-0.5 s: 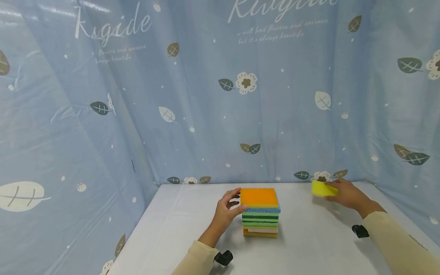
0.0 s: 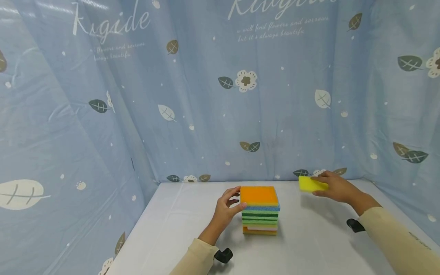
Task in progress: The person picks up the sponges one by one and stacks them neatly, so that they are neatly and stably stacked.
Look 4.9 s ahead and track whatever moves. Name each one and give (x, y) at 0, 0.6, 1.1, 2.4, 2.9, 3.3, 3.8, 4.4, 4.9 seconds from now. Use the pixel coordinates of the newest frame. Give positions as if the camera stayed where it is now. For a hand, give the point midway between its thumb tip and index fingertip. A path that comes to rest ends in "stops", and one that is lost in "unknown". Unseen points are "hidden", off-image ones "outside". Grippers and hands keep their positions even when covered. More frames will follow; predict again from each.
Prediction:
yellow sponge: (313, 183) (302, 181) (296, 181) (274, 186) (265, 189) (259, 189) stops
right hand: (312, 187) (302, 184) (294, 184) (272, 189) (262, 192) (256, 193) (254, 194) (259, 194) (265, 192)

